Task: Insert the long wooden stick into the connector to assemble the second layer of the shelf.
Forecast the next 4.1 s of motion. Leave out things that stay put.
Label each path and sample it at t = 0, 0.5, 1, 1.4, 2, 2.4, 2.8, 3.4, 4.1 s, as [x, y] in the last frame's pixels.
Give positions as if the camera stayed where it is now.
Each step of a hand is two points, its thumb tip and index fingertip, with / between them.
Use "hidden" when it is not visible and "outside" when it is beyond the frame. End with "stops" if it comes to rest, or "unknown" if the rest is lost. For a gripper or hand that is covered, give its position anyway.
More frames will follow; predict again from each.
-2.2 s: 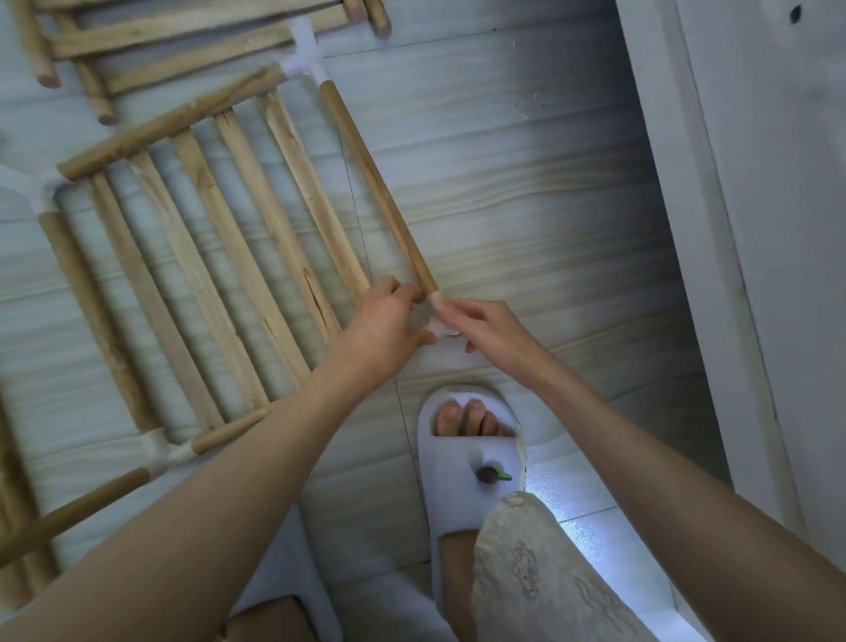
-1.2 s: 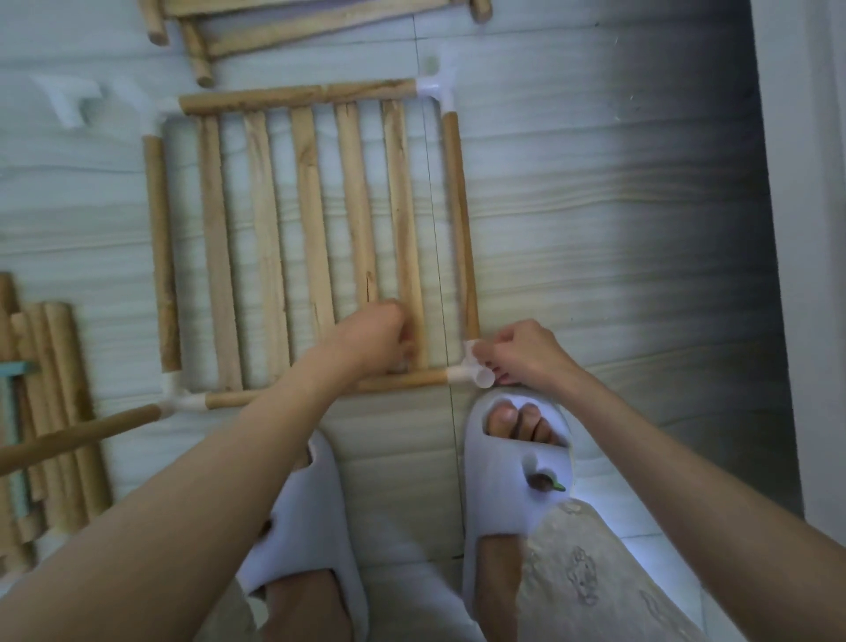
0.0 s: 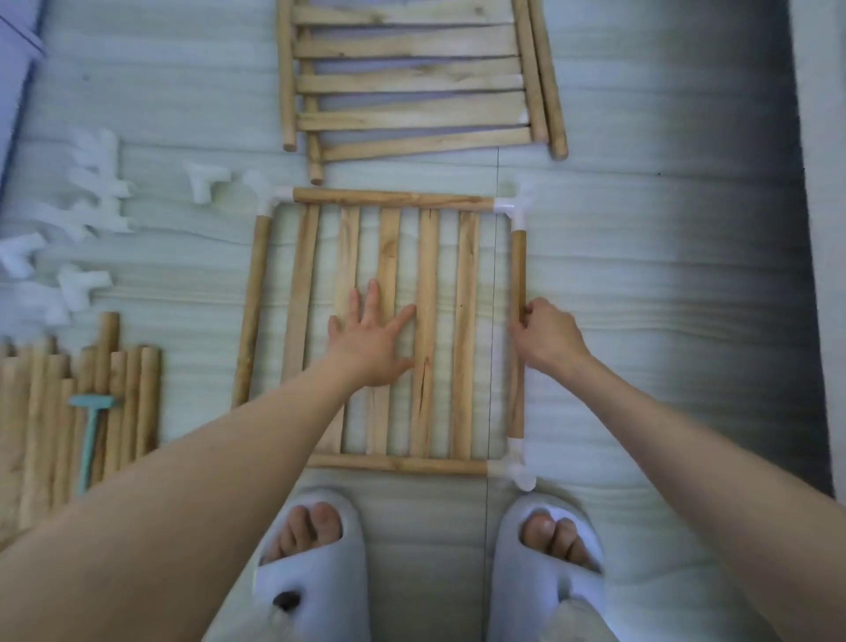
short wooden stick: [128, 417] [128, 417] [128, 417] [148, 422] [178, 373] [224, 368] [266, 296] [402, 152] [417, 168]
short wooden stick: [148, 410] [148, 410] [148, 410] [159, 426] [186, 380] [238, 378] [286, 306] [423, 172] [433, 187]
short wooden stick: hidden hidden hidden [75, 472] [75, 472] [71, 469] [99, 427] [44, 49] [103, 53]
left hand: [415, 356]/[407, 299] [201, 187]/[232, 179] [58, 456]/[79, 432] [144, 455]/[122, 438] [173, 422]/[168, 395] [108, 449]/[93, 428] [143, 398]/[137, 391] [88, 56]/[78, 44] [148, 65]/[127, 59]
right hand: [511, 316]/[521, 320] [301, 276]/[347, 283] [182, 396]/[200, 343] [268, 400]/[277, 359] [137, 354]/[145, 387] [223, 309]/[220, 337] [255, 213]/[263, 251] [400, 48]/[412, 107] [404, 77]/[420, 137]

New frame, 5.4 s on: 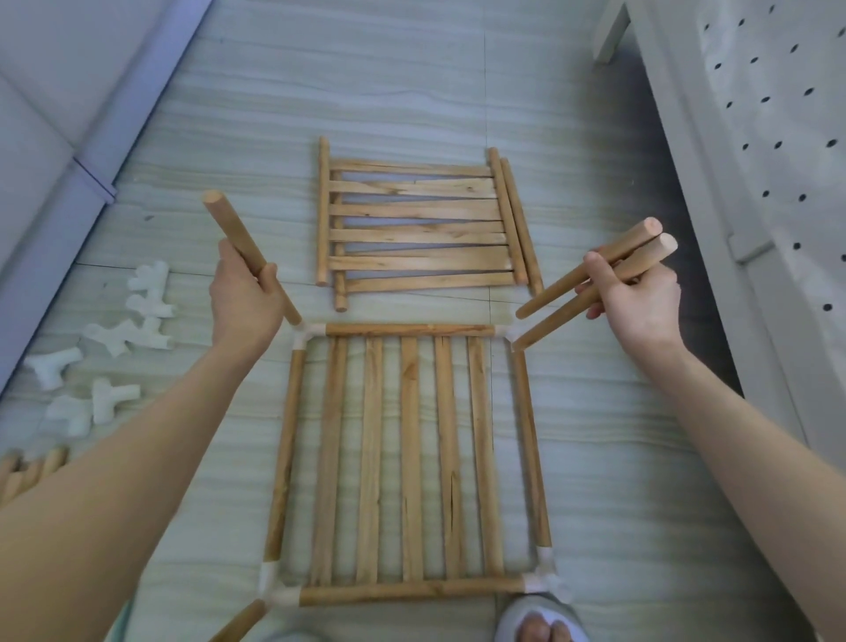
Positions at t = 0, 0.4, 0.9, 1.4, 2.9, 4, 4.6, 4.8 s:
short wooden stick: [587, 270] [592, 272] [578, 278] [566, 273] [530, 217] stops
short wooden stick: [595, 294] [604, 296] [596, 301] [579, 296] [654, 467] [660, 543] [622, 503] [619, 503]
short wooden stick: [254, 259] [253, 260] [252, 259] [255, 261] [252, 228] stops
left hand: [268, 261]/[256, 256] [268, 262]/[255, 255] [267, 262]/[257, 255] [268, 265]/[259, 259] [438, 489]/[416, 439] [440, 492]/[416, 441] [442, 492]/[417, 441] [434, 497]/[417, 446]
right hand: [593, 250]/[585, 264] [598, 248]/[593, 273] [580, 250]/[589, 270] [560, 247]/[573, 260] [636, 452]/[624, 467] [628, 535]/[631, 548] [599, 484]/[604, 516] [599, 487]/[602, 516]

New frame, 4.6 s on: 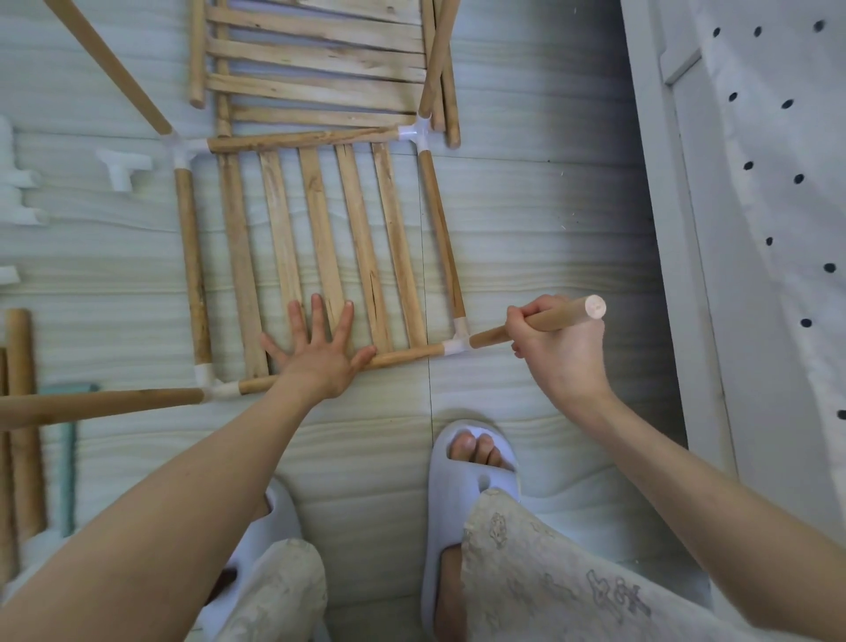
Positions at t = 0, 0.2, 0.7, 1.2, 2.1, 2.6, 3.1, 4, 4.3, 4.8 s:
short wooden stick: [440, 42] [440, 42] [440, 42] [440, 42] [440, 42] [440, 42] [440, 42] outside [457, 10] [449, 7]
short wooden stick: [535, 323] [534, 325] [504, 333] stops
short wooden stick: [108, 62] [108, 62] [108, 62] [108, 62] [108, 62] [62, 1] outside [71, 18] stops
left hand: [376, 343]/[349, 302] [368, 348]/[350, 307] [177, 325]/[195, 300] [19, 304]/[47, 400] [77, 152]/[70, 136] outside outside outside/[101, 18] outside/[128, 42] outside/[124, 45]
right hand: [513, 305]/[515, 328] [513, 308]/[514, 330] [406, 381]/[423, 400] [320, 385]/[316, 358] [296, 315]/[295, 294] [280, 261]/[279, 202] [279, 262]/[278, 203] [432, 71]/[436, 58] [447, 71]/[450, 79] [445, 81]/[447, 71]

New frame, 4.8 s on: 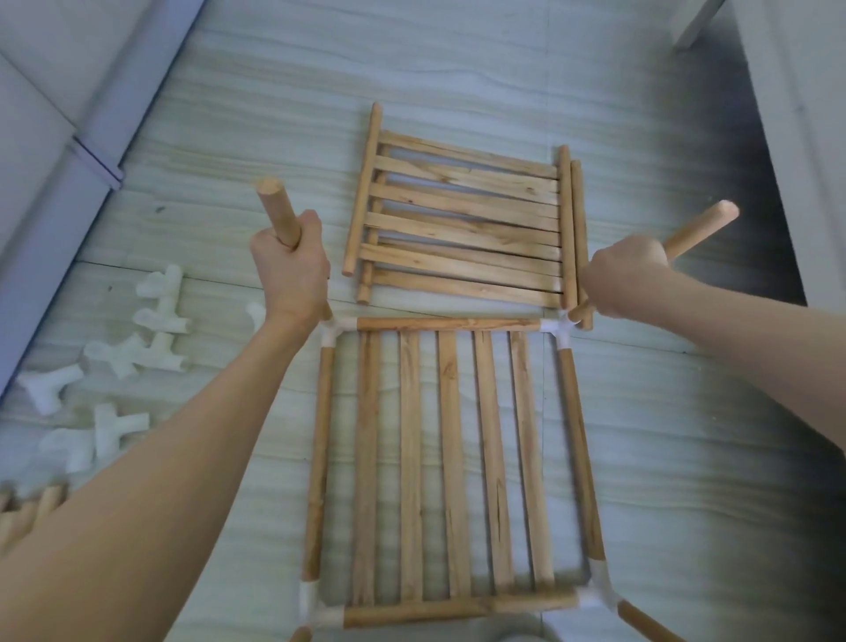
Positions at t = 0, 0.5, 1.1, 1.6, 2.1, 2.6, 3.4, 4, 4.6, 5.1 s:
short wooden stick: [650, 259] [667, 254] [656, 269] stops
white plastic connector: [256, 315] [256, 315] [256, 315] [256, 315] [258, 321] [216, 162] [272, 168] [269, 168] [268, 177] [273, 188]
left hand: [311, 214]/[322, 259] [312, 212]/[324, 254] [327, 365]/[312, 328] [268, 348]/[276, 292] [265, 325]/[248, 309] [209, 166]/[200, 96] [223, 142]/[245, 89] [229, 138]/[244, 117] [233, 142]/[272, 156] [233, 157]/[276, 172]
right hand: [608, 293]/[614, 287] [613, 282]/[617, 285] [416, 436]/[400, 397] [367, 457]/[359, 387] [357, 369]/[362, 347] [292, 257]/[282, 221] [323, 173]/[298, 150] [290, 149]/[268, 123] [287, 161]/[263, 138] [291, 169]/[263, 148]

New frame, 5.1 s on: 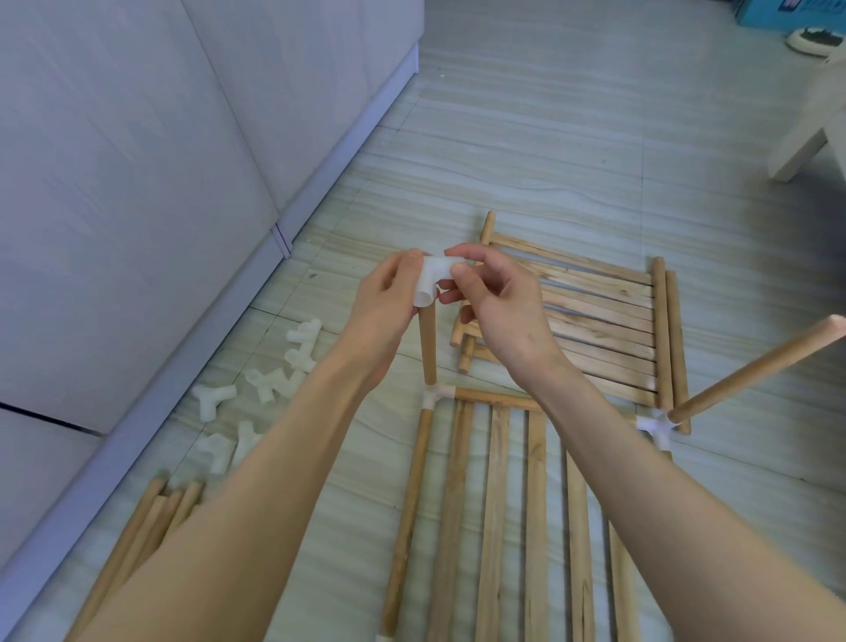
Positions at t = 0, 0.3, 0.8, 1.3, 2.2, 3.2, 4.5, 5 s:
white plastic connector: [434, 275] [424, 276] [451, 279] [449, 278] [457, 276] [457, 276] [436, 280] [428, 277]
long wooden stick: hidden hidden hidden hidden outside [153, 493] [333, 552] [358, 524]
left hand: [417, 253]/[442, 265] [402, 256]/[428, 269] [428, 255]/[453, 270] [421, 252]/[453, 254] [152, 601]/[145, 552] [170, 440]/[182, 424] [383, 378]/[411, 367] [395, 343]/[421, 356]
right hand: [456, 265]/[445, 251] [446, 267]/[431, 255] [473, 270]/[459, 258] [481, 302]/[470, 276] [405, 558]/[404, 500] [390, 498]/[399, 453] [458, 268]/[443, 257] [444, 269]/[417, 257]

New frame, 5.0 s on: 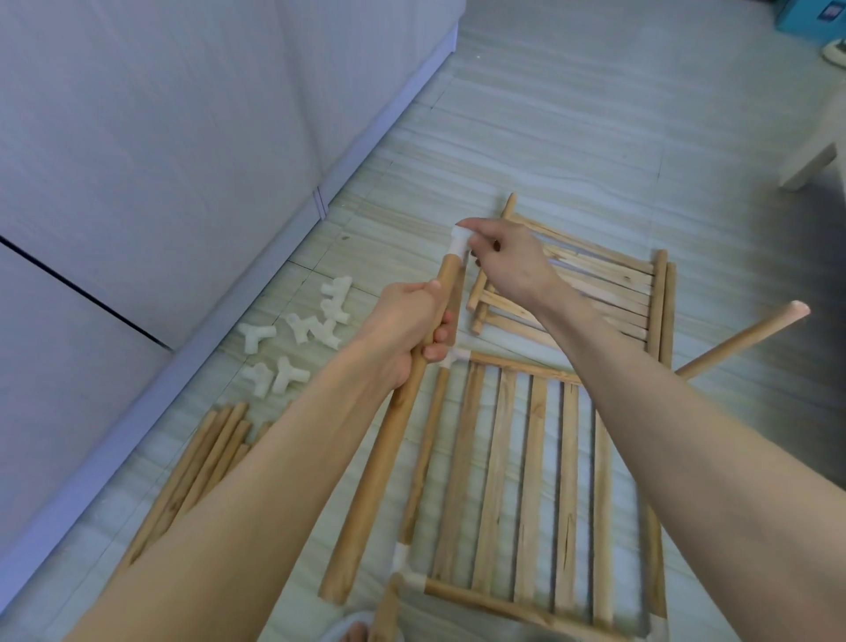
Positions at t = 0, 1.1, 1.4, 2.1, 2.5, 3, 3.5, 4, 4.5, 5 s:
white plastic connector: [463, 240] [490, 239] stops
long wooden stick: [397, 417] [404, 401] [404, 401] [404, 401] [404, 401] [404, 401] [404, 401] [431, 411] [444, 406] [441, 403]
white plastic connector: [258, 377] [258, 377] [260, 382] [271, 401] outside outside [367, 628] [414, 612] [396, 632] [389, 622]
left hand: [434, 288]/[453, 302] [283, 445]/[281, 425] [287, 395]/[259, 350] [252, 407]/[256, 378] [245, 619]/[259, 577] outside/[319, 468] [352, 610]/[365, 544] [381, 527]/[436, 554] [399, 526]/[451, 544] [400, 528]/[446, 545]
right hand: [476, 235]/[454, 223] [434, 407]/[426, 414] [446, 477]/[453, 431] [458, 432]/[445, 432] [388, 550]/[348, 629] outside outside/[388, 639] outside/[425, 638] outside outside

